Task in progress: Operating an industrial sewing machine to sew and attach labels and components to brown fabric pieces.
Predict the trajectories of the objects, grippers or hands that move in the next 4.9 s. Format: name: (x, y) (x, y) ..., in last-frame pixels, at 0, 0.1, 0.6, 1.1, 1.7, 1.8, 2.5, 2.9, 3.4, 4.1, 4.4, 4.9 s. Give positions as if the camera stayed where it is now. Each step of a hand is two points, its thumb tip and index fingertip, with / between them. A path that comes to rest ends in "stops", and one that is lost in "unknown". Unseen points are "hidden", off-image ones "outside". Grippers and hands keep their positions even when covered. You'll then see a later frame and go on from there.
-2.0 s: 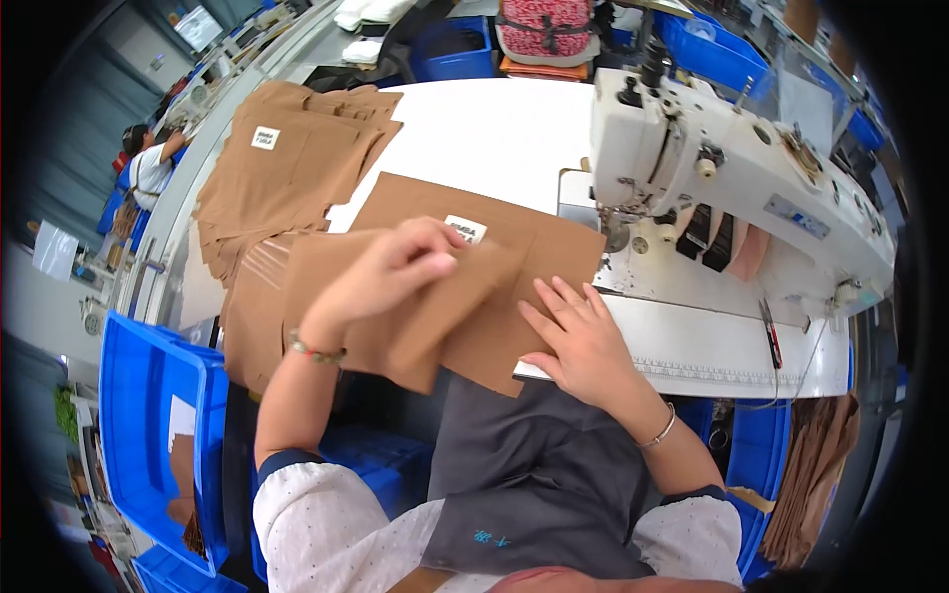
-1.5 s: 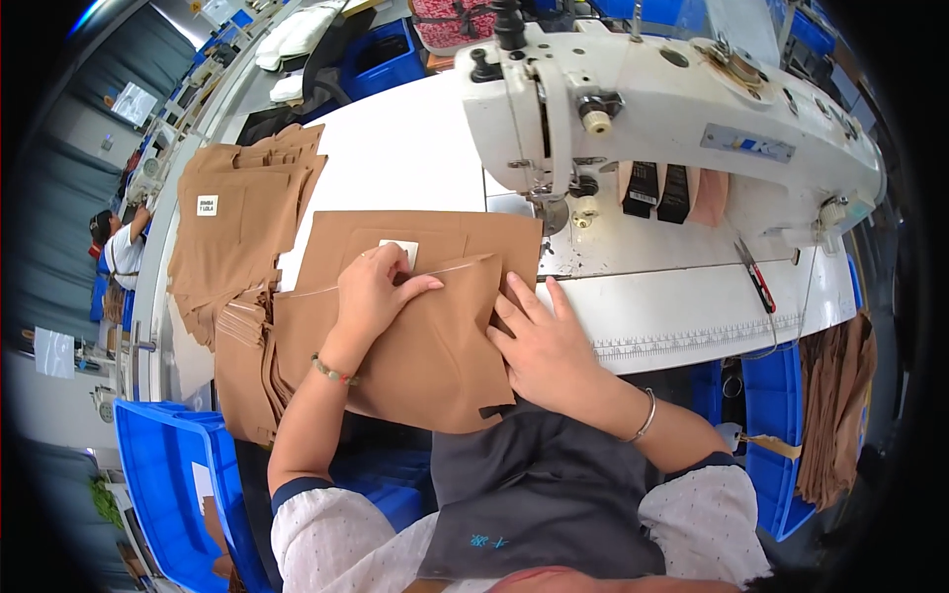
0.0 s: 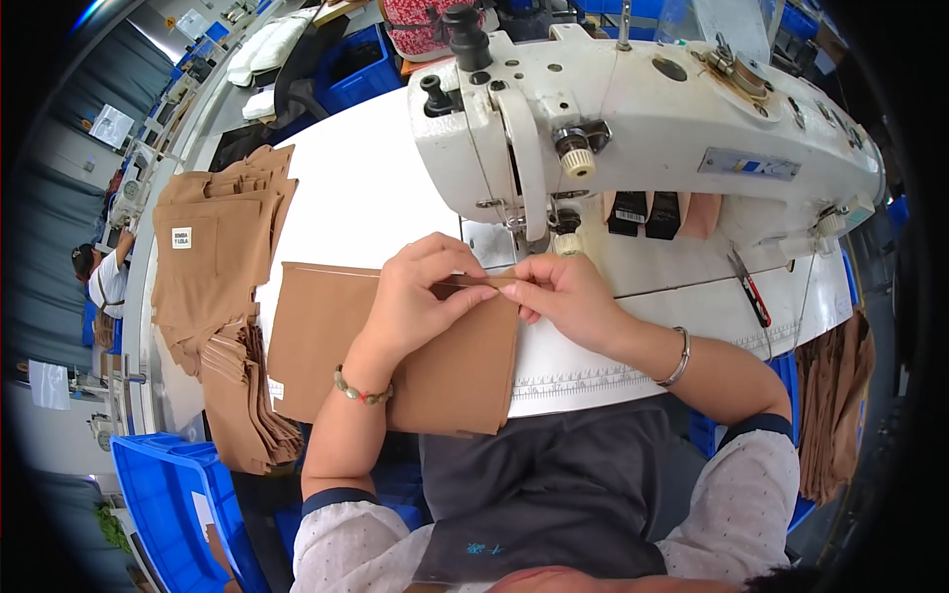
left hand: (490, 291)/(471, 277) (485, 290)/(477, 279) (479, 284)/(479, 292) (486, 299)/(483, 296) (478, 276)/(482, 268) (487, 293)/(487, 291) (487, 299)/(487, 295) (490, 294)/(491, 290) (482, 286)/(480, 282) (498, 289)/(484, 291) (495, 291)/(481, 293) (488, 286)/(484, 285)
right hand: (504, 286)/(499, 296) (505, 286)/(500, 294) (508, 303)/(515, 302) (513, 300)/(506, 295) (515, 299)/(507, 298) (517, 298)/(506, 296) (521, 297)/(508, 296) (516, 298)/(512, 296) (508, 295)/(516, 306) (509, 304)/(506, 296) stops

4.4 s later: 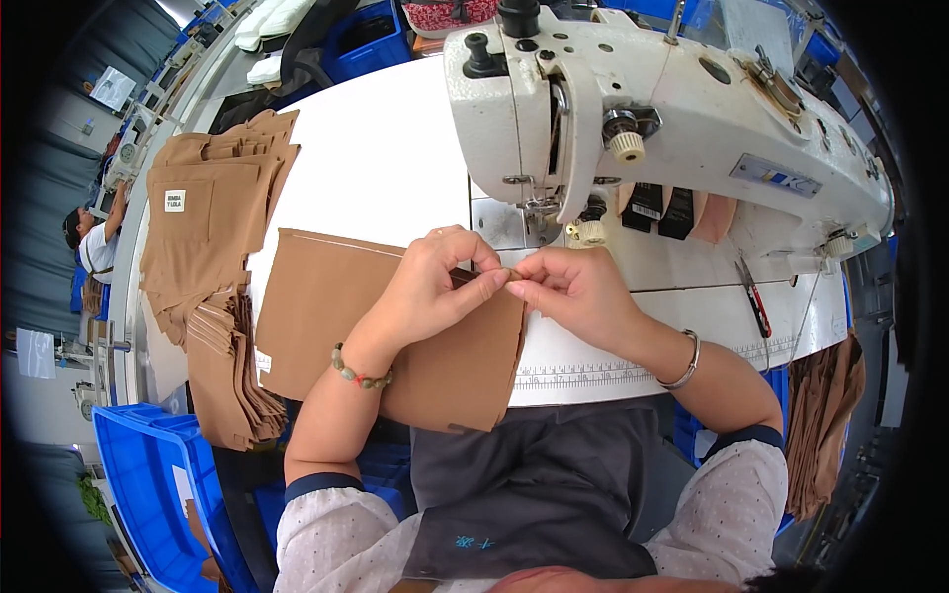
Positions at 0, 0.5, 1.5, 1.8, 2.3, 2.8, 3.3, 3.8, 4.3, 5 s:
plain brown fabric panel with white stitching: (408, 345) (402, 346) (275, 321) (398, 352) (419, 330) (430, 339) (435, 331) (431, 326) (431, 324) (390, 296)
left hand: (502, 274)/(487, 275) (495, 269)/(491, 268) (214, 170)/(222, 164) (487, 245)/(487, 242) (520, 240)/(510, 246) (512, 237)/(506, 233) (516, 219)/(509, 214) (517, 220)/(508, 201) (493, 228)/(491, 212) (507, 292)/(521, 267)
right hand: (513, 287)/(515, 283) (514, 284)/(518, 283) (331, 413)/(352, 434) (468, 400)/(477, 413) (540, 288)/(526, 273) (546, 285)/(528, 263) (550, 273)/(543, 254) (548, 268)/(547, 257) (543, 312)/(553, 308) (540, 334)/(536, 319)

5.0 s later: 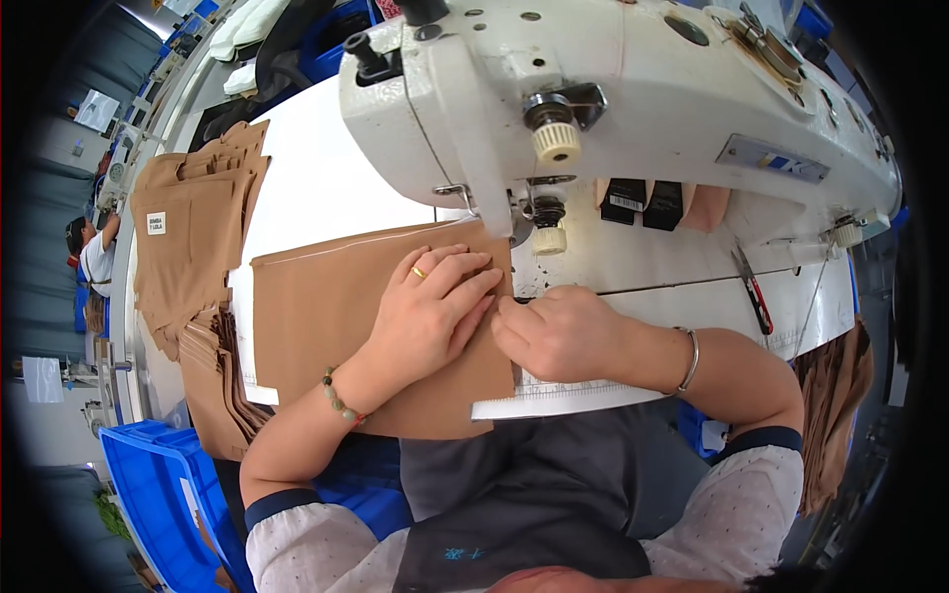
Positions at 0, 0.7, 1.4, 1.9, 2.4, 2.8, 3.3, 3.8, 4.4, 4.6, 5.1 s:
plain brown fabric panel with white stitching: (356, 311) (353, 293) (355, 295) (335, 309) stops
black printed care label with barcode: (623, 202) (623, 202) (623, 189) (516, 314) (491, 309) (498, 330) (488, 283) (496, 263) (491, 270) (491, 270) (461, 303)
black printed care label: (663, 206) (663, 206) (663, 206) (663, 206) (664, 196) (534, 299) (495, 280) (506, 263) (501, 270) (500, 270) (477, 304)
left hand: (482, 297)/(494, 270) (473, 269)/(487, 246) (477, 276)/(481, 252) (499, 275)/(515, 283) (499, 277)/(507, 276) (513, 298)/(521, 296) (472, 284)/(479, 230) (473, 270)/(470, 252) (481, 273)/(474, 259) (479, 275)/(473, 260) (467, 304)/(458, 293)
right hand: (519, 339)/(514, 324) (503, 305)/(508, 293) (629, 223)/(630, 210) (508, 351)/(510, 331) (669, 218)/(669, 209) (546, 343)/(547, 332) (511, 301)/(505, 271) (531, 276)/(531, 254) (526, 278)/(526, 267) (526, 279)/(528, 270) (522, 354)/(533, 331)

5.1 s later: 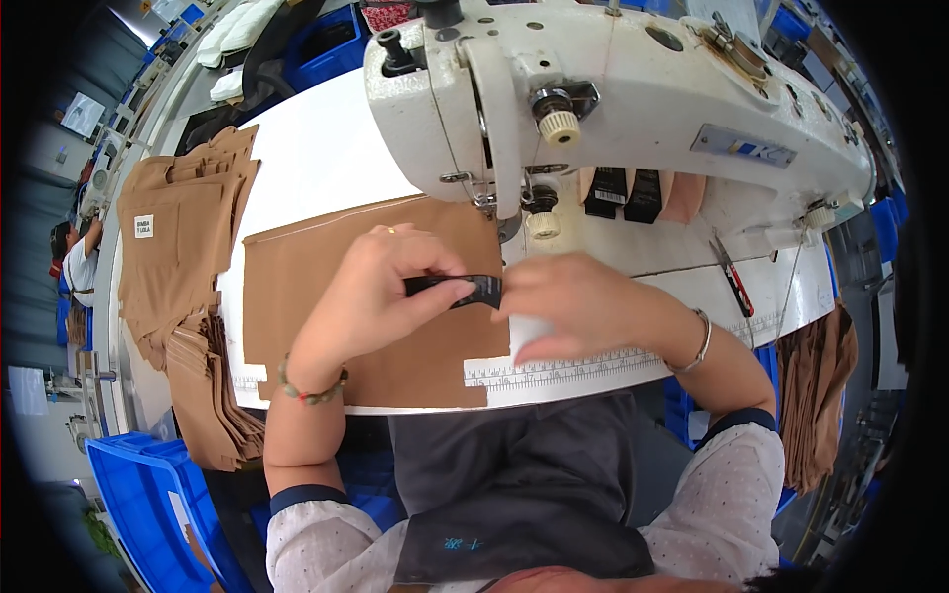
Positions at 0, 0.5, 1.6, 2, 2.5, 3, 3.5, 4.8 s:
brown fabric panel with pocket and white logo patch: hidden (403, 346) (403, 346) (403, 346) (403, 346) (403, 346) (303, 322) (312, 333)
plain brown fabric panel with white stitching: (311, 296) (368, 310) (338, 236) (328, 240) (377, 235) (384, 254) (369, 239) (370, 253)
black printed care label with barcode: (463, 289) hidden (482, 266) (474, 263) (441, 263) hidden hidden hidden
black printed care label: (477, 291) hidden (488, 264) (480, 262) (456, 262) hidden hidden hidden
left hand: (463, 296)/(455, 285) (533, 455)/(527, 449) (474, 258)/(466, 255) (470, 264)/(451, 255) (348, 212)/(350, 200) (391, 301)/(384, 275) (438, 304)/(461, 270) (458, 295)/(473, 270)
right hand: (517, 346)/(526, 323) (498, 338)/(500, 328) (521, 268)/(521, 258) (525, 283)/(511, 276) (510, 287)/(502, 279) (479, 289)/(492, 285) (522, 292)/(516, 286) (505, 289)/(507, 286)

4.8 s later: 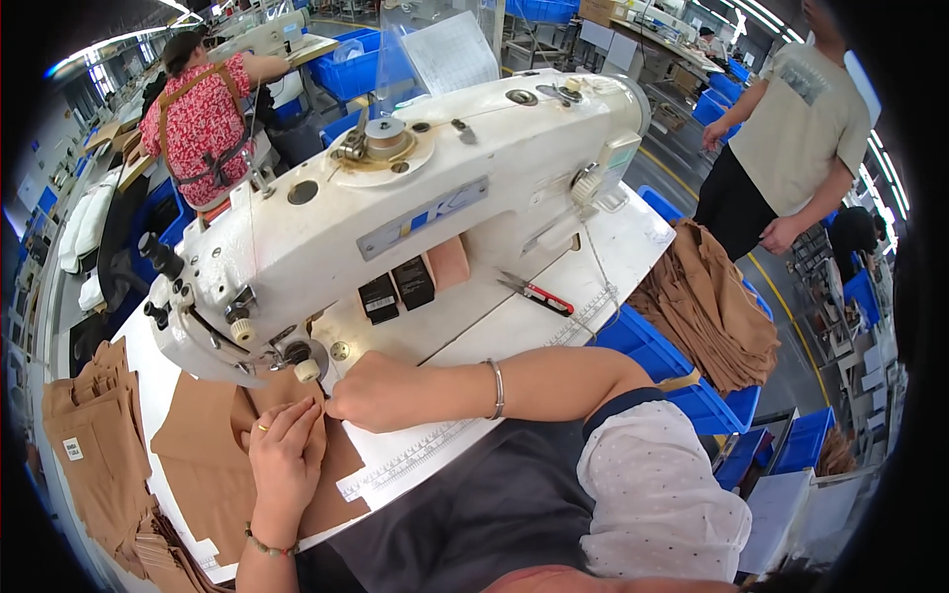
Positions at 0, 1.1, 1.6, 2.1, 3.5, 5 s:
brown fabric panel with pocket and white logo patch: (222, 504) (217, 498) (217, 497) (216, 490) (213, 482) (289, 500)
plain brown fabric panel with white stitching: (230, 430) (224, 416) (220, 421) (220, 411) (228, 410) (230, 412)
left hand: (314, 433)/(314, 409) (323, 425)/(322, 403) (325, 454)/(329, 409) (320, 426)/(321, 387) (321, 443)/(335, 426) (266, 455)/(242, 427)
right hand: (349, 410)/(351, 407) (360, 408)/(360, 406) (363, 400)/(354, 401) (357, 382)/(335, 379) (374, 412)/(351, 423) (342, 462)/(306, 442)

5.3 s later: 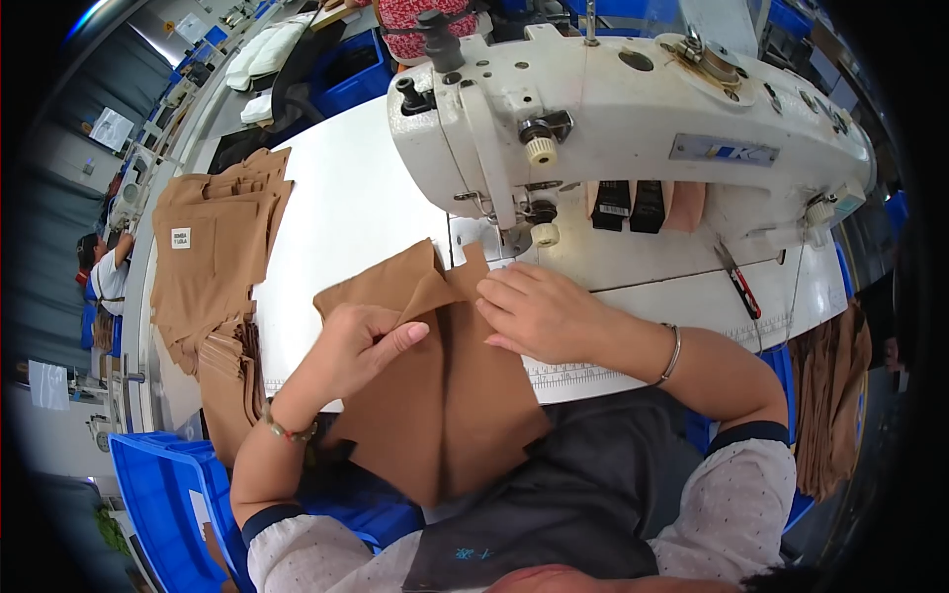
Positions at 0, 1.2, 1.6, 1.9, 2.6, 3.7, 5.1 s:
plain brown fabric panel with white stitching: (393, 363) (411, 343) (412, 342) (413, 343) (421, 364) (430, 367) (439, 364)
left hand: (415, 324)/(383, 345) (482, 265)/(465, 260) (488, 272)/(467, 267) (484, 265)/(466, 266) (482, 293)/(498, 267) (495, 285)/(506, 259) (492, 461)/(501, 452)
right hand: (493, 343)/(497, 317) (507, 330)/(508, 323) (510, 333)/(516, 327) (510, 332)/(516, 326) (515, 334)/(518, 326) (527, 319)/(528, 312) (537, 465)/(523, 459)

